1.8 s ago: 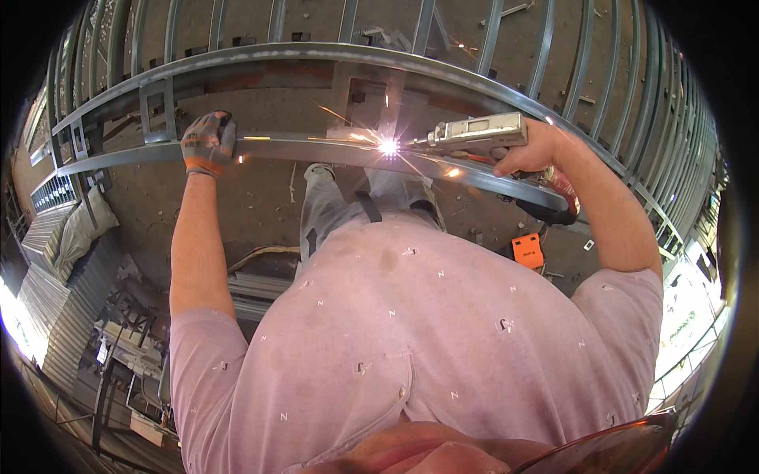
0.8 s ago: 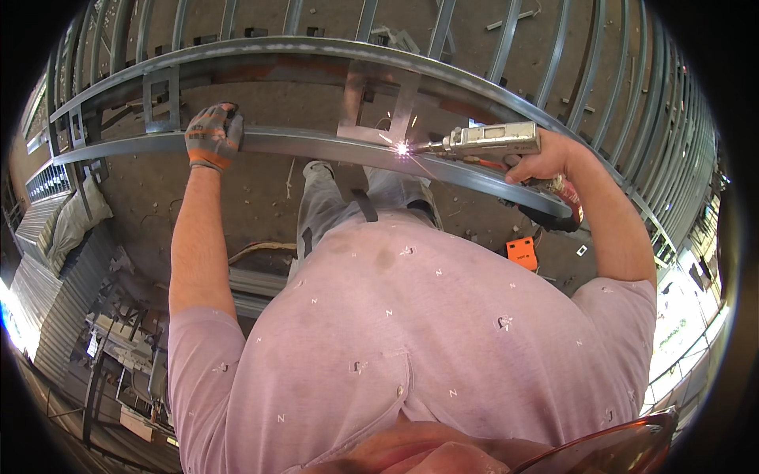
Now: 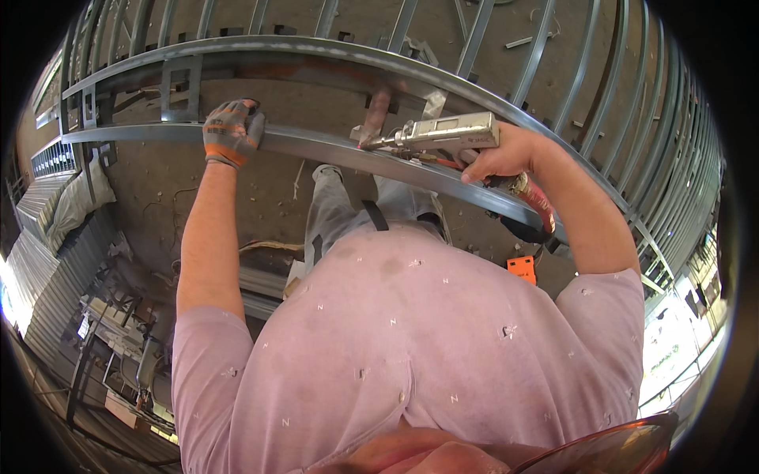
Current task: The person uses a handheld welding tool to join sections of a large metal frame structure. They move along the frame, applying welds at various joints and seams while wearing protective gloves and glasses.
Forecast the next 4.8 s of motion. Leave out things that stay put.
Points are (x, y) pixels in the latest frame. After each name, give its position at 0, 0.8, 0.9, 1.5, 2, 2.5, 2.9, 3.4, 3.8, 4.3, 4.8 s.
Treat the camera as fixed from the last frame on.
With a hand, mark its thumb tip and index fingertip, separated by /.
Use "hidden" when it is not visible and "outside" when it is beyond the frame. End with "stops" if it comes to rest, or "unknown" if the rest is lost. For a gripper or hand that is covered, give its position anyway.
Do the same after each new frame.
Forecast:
silver handheld laser welding gun: (451, 133) (453, 133) (453, 133) (456, 135) (459, 138) (463, 139) (522, 143) (520, 200) (458, 235) (384, 197) (409, 188)
left hand: (258, 111)/(253, 103) (258, 111)/(254, 101) (258, 112)/(254, 101) (258, 112)/(253, 103) (257, 113)/(252, 104) (256, 112)/(251, 103) (262, 115)/(256, 106) (284, 105)/(277, 92) (59, 280)/(38, 272) (76, 433)/(70, 439) outside
right hand: (468, 179)/(451, 149) (469, 179)/(451, 143) (471, 182)/(452, 144) (473, 181)/(454, 146) (474, 179)/(455, 146) (481, 180)/(465, 153) (516, 188)/(512, 162) (485, 214)/(492, 202) (416, 231)/(424, 225) (353, 207)/(360, 199) (376, 201)/(383, 197)

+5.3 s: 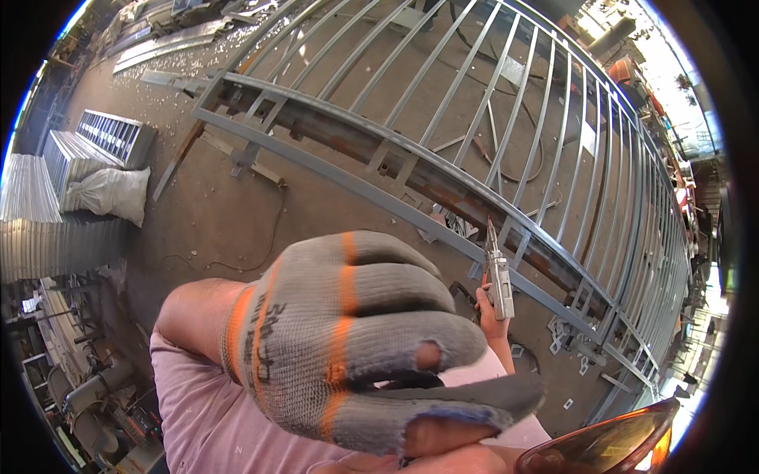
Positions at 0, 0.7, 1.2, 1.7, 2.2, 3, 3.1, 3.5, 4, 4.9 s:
silver handheld laser welding gun: (498, 280) (454, 266) (576, 131) (497, 106) (443, 111) (406, 110) (406, 111) (407, 111) (409, 113) (413, 116)
left hand: (424, 392)/(470, 367) (254, 200)/(261, 188) (254, 165)/(255, 155) (285, 155)/(284, 149) (286, 159)/(286, 152) stops
right hand: (477, 290)/(481, 288) (431, 270)/(440, 264) (560, 168)/(566, 154) (495, 126)/(495, 126) (443, 126)/(441, 127) (411, 124)/(405, 127) (411, 124)/(405, 127) (413, 125)/(404, 128) (413, 126)/(407, 129) (420, 128)/(411, 130)

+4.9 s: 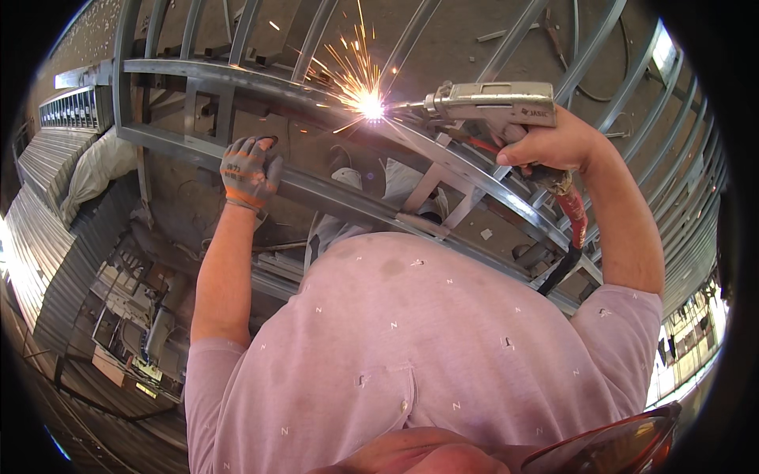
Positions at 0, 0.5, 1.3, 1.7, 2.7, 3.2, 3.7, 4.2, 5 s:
silver handheld laser welding gun: (496, 105) (526, 81) (406, 51) (406, 50) (415, 54) (422, 57) (460, 39) outside (333, 25)
left hand: (278, 155)/(272, 141) (280, 156)/(274, 141) (284, 159)/(277, 141) (283, 158)/(277, 141) (283, 159)/(277, 142) (284, 157)/(277, 143) (285, 159)/(280, 143) (273, 171)/(265, 158) (162, 125)/(162, 116)
right hand: (503, 159)/(486, 131) (528, 145)/(506, 106) (418, 105)/(418, 93) (419, 105)/(418, 94) (427, 113)/(423, 96) (433, 115)/(426, 94) (461, 112)/(448, 77) (332, 33)/(335, 3) (334, 76)/(338, 59)

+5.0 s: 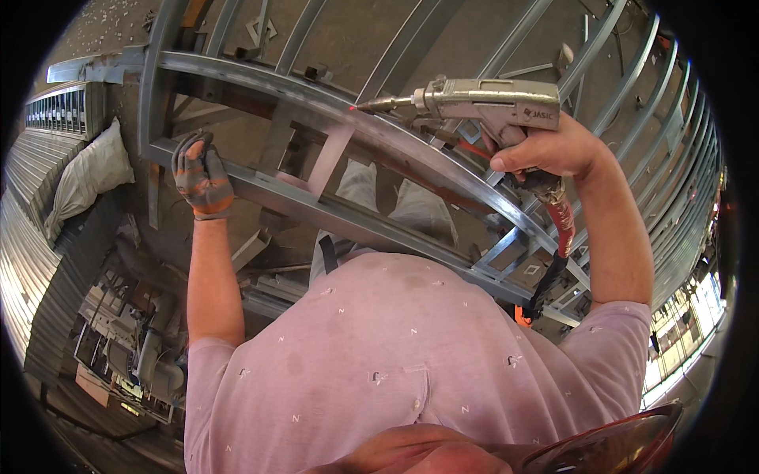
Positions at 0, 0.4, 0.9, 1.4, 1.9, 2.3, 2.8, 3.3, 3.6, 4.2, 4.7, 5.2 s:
silver handheld laser welding gun: (492, 104) (493, 102) (491, 103) (494, 104) (500, 108) (505, 112) (579, 67) (422, 4) (408, 34) (407, 40) (409, 41) (418, 44)
left hand: (206, 149)/(208, 136) (204, 149)/(208, 137) (209, 149)/(211, 137) (211, 148)/(212, 137) (211, 147)/(212, 137) (211, 149)/(212, 137) (216, 145)/(216, 137) (217, 148)/(220, 138) stops
right hand: (496, 164)/(483, 137) (496, 163)/(482, 137) (495, 164)/(479, 138) (497, 166)/(482, 138) (504, 169)/(488, 141) (509, 172)/(490, 137) (572, 159)/(548, 91) (429, 85)/(425, 65) (424, 101)/(420, 84) (422, 106)/(416, 90) (424, 108)/(416, 93) (431, 110)/(419, 92)

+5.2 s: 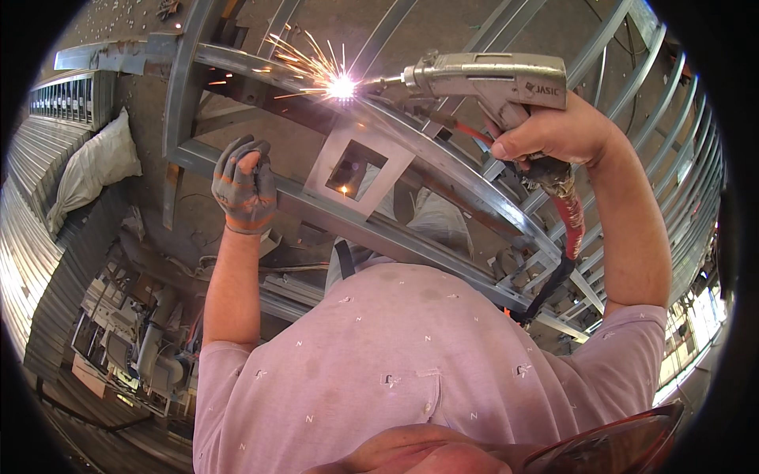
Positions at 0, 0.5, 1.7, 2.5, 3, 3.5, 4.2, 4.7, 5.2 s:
silver handheld laser welding gun: (490, 81) (494, 83) (400, 4) (391, 14) (397, 17) (405, 19) (411, 21) (585, 170) (510, 328)
left hand: (257, 158)/(262, 150) (258, 159)/(264, 150) (268, 163)/(270, 154) (269, 163)/(271, 154) (268, 165)/(271, 153) (267, 165)/(269, 154) (268, 162)/(270, 152) (267, 146)/(267, 139) (262, 94)/(265, 81)
right hand: (498, 152)/(482, 127) (503, 154)/(487, 128) (413, 78)/(411, 65) (407, 84)/(404, 70) (412, 87)/(410, 75) (421, 89)/(417, 77) (430, 92)/(425, 78) (541, 248)/(542, 197) (486, 339)/(501, 329)

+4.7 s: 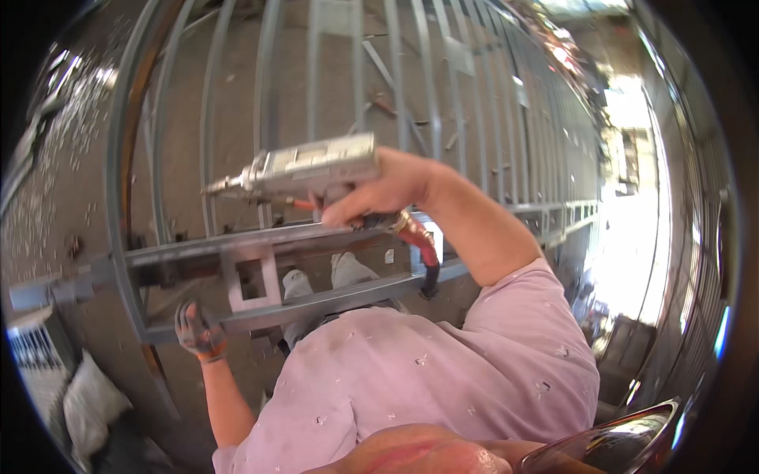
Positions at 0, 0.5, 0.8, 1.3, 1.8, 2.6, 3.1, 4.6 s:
silver handheld laser welding gun: (311, 169) (415, 283) (427, 312) (400, 312) (330, 287) (316, 267) (311, 271) (318, 268)
left hand: (197, 308)/(194, 303) (176, 282)/(172, 272) (166, 279)/(159, 266) (188, 270)/(183, 266) (205, 271)/(200, 268) stops
right hand: (327, 222)/(311, 203) (409, 305)/(413, 290) (421, 327)/(427, 313) (403, 328)/(408, 316) (342, 302)/(341, 289) (331, 286)/(332, 268) (326, 285)/(330, 272) (336, 284)/(339, 269)

